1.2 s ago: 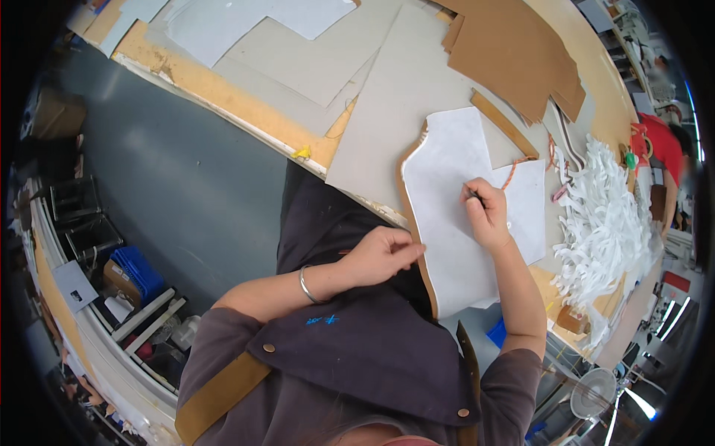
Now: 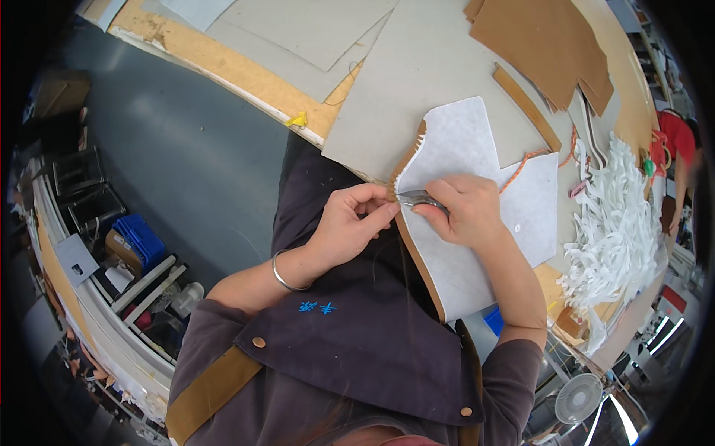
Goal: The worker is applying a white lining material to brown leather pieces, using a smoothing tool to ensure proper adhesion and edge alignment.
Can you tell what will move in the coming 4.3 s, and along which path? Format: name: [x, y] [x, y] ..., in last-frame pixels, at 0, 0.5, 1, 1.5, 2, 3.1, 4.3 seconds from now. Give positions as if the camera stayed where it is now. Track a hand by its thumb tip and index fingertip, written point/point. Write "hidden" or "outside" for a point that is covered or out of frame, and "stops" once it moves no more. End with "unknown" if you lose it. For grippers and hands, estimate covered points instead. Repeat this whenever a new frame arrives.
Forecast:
small metal snips: [420, 198] [412, 198] [419, 199] [410, 198] [417, 196] [417, 195] [457, 181]
left hand: [395, 207]/[397, 202] [398, 212]/[401, 210] [399, 215]/[400, 209] [399, 218]/[402, 208] [397, 217]/[402, 198] [398, 220]/[405, 189] [395, 221]/[401, 188]
right hand: [413, 209]/[435, 197] [407, 208]/[431, 200] [409, 205]/[433, 201] [406, 206]/[430, 201] [411, 200]/[435, 199] [407, 200]/[430, 200] [441, 180]/[449, 178]

